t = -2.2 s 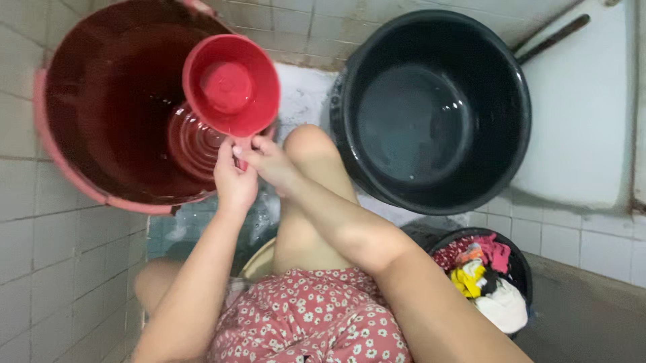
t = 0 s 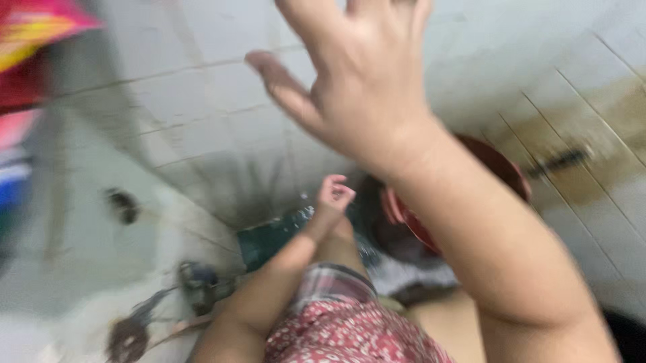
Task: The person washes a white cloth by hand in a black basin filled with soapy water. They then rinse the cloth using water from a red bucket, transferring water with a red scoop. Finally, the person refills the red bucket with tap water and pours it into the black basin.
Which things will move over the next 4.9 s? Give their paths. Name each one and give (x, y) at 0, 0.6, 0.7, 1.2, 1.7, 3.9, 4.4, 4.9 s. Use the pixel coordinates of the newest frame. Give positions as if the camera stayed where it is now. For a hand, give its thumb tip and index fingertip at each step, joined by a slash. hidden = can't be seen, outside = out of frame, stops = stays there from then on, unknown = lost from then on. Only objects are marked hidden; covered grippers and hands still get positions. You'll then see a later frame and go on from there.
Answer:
large red bucket: (459, 192) (447, 181) (451, 181) (461, 180) (463, 177) (463, 191) stops
black tap: (563, 159) (563, 159) (563, 159) (550, 151) (535, 157) hidden hidden hidden
left hand: (351, 193)/(342, 178) (381, 203)/(356, 185) (377, 202)/(358, 185) (364, 212)/(349, 190) (364, 213)/(350, 191) (361, 210)/(349, 187) stops
right hand: (273, 65)/(283, 1) (505, 178)/(514, 173) (527, 167)/(539, 162) (558, 165)/(559, 146) (502, 176)/(496, 173) unknown

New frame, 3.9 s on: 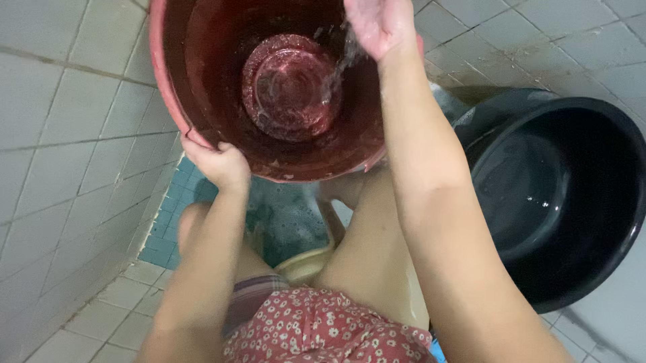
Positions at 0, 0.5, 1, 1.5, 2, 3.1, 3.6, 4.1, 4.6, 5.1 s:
large red bucket: (286, 73) (289, 78) (279, 96) (257, 154) (258, 102) (307, 138) (306, 133) (302, 131) (303, 136) (298, 136)
left hand: (221, 147)/(182, 132) (218, 144)/(180, 129) (221, 145)/(181, 131) (221, 141)/(180, 127) (220, 143)/(181, 129) (235, 153)/(193, 142) (223, 138)/(181, 125) (222, 134)/(181, 122) (221, 135)/(183, 123) (227, 134)/(185, 124)

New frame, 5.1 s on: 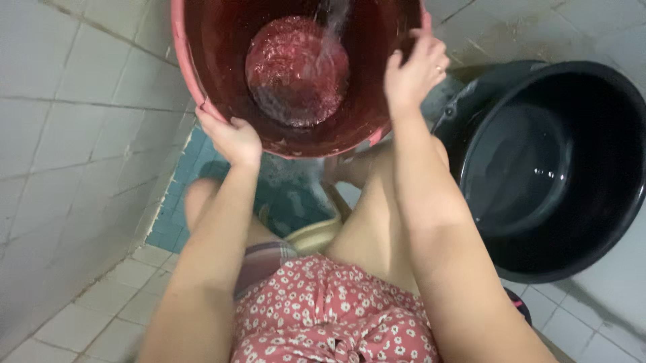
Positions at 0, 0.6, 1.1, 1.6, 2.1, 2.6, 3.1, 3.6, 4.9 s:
large red bucket: (299, 55) (304, 40) (303, 33) (301, 28) (301, 27) (302, 32) (305, 52) (302, 66) (290, 89)
left hand: (234, 120)/(194, 108) (240, 116)/(190, 91) (241, 73)/(223, 40) (232, 68)/(221, 35) (242, 62)/(229, 27) (213, 72)/(186, 36) (212, 95)/(197, 96) (223, 124)/(209, 125) (261, 164)/(243, 174)
right hand: (399, 55)/(419, 35) outside outside outside outside (424, 20)/outside (409, 73)/(433, 65) (407, 74)/(430, 67) (395, 72)/(408, 59)

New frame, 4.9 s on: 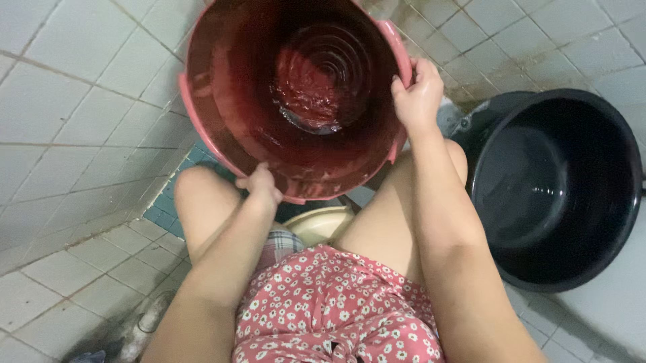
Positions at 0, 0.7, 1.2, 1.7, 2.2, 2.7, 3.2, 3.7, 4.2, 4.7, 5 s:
large red bucket: (297, 93) (295, 84) (300, 82) (311, 93) (322, 103) (323, 104) (291, 122) (285, 121) (305, 94) (309, 82) (329, 61)
left hand: (266, 164)/(247, 174) (264, 170)/(258, 190) (263, 154)/(271, 158) (261, 152)/(270, 155) (264, 146)/(271, 149) (262, 147)/(270, 148) (262, 147)/(269, 145) (261, 146)/(269, 143) (241, 151)/(247, 144) (228, 127)/(220, 123) (261, 103)/(214, 93)
right hand: (396, 78)/(408, 65) (315, 140)/(312, 118) (281, 208)/(277, 187) (242, 239)/(246, 220) (237, 239)/(240, 219) (239, 220)/(240, 200) (215, 256)/(214, 244) (212, 262)/(218, 262) (288, 151)/(295, 135) (408, 100)/(421, 85) (429, 89)/(436, 85)

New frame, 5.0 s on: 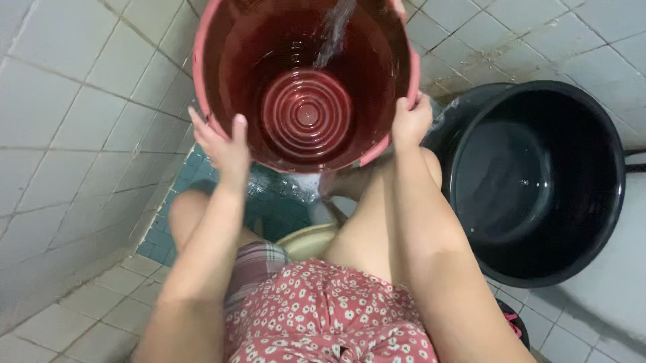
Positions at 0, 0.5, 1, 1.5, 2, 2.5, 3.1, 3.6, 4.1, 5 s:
large red bucket: (306, 77) (294, 46) (296, 31) (298, 35) stops
left hand: (241, 121)/(193, 114) (230, 98)/(179, 100) (234, 103)/(190, 104) (233, 103)/(187, 98) (350, 156)/(347, 145) (388, 185)/(379, 139) (352, 116)/(361, 102) (390, 211)/(381, 144) (380, 198)/(352, 144) (293, 168)/(291, 156)
right hand: (405, 97)/(411, 93) (396, 80)/(413, 69) (358, 10)/(351, 2) (360, 2)/(352, 7) (358, 113)/(351, 123) (346, 10)/(334, 5) (388, 45)/(384, 71) (350, 3)/(343, 5) (346, 10)/(335, 21) (326, 188)/(317, 168)

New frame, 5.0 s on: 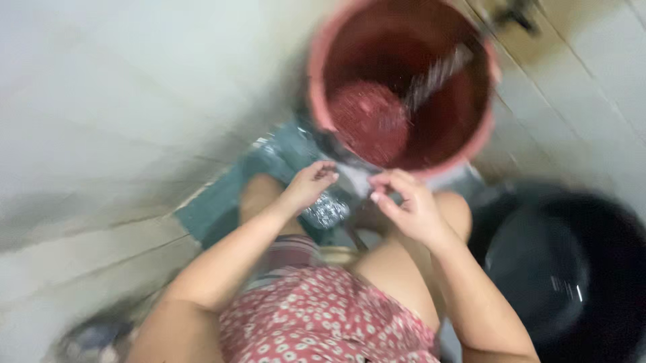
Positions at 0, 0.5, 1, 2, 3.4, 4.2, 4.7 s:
red water scoop: hidden hidden hidden (406, 94) (408, 89) (408, 89) (429, 102)
left hand: (336, 179)/(335, 168) (256, 155)/(248, 147) (274, 187)/(272, 179) (370, 163)/(360, 153) (364, 169)/(348, 150) (364, 172)/(348, 152) (367, 168)/(355, 151)
right hand: (372, 204)/(370, 184) (120, 40)/outside outside (395, 148)/(397, 145) (394, 143)/(394, 145) (396, 145)/(394, 145) (406, 169)/(403, 164)

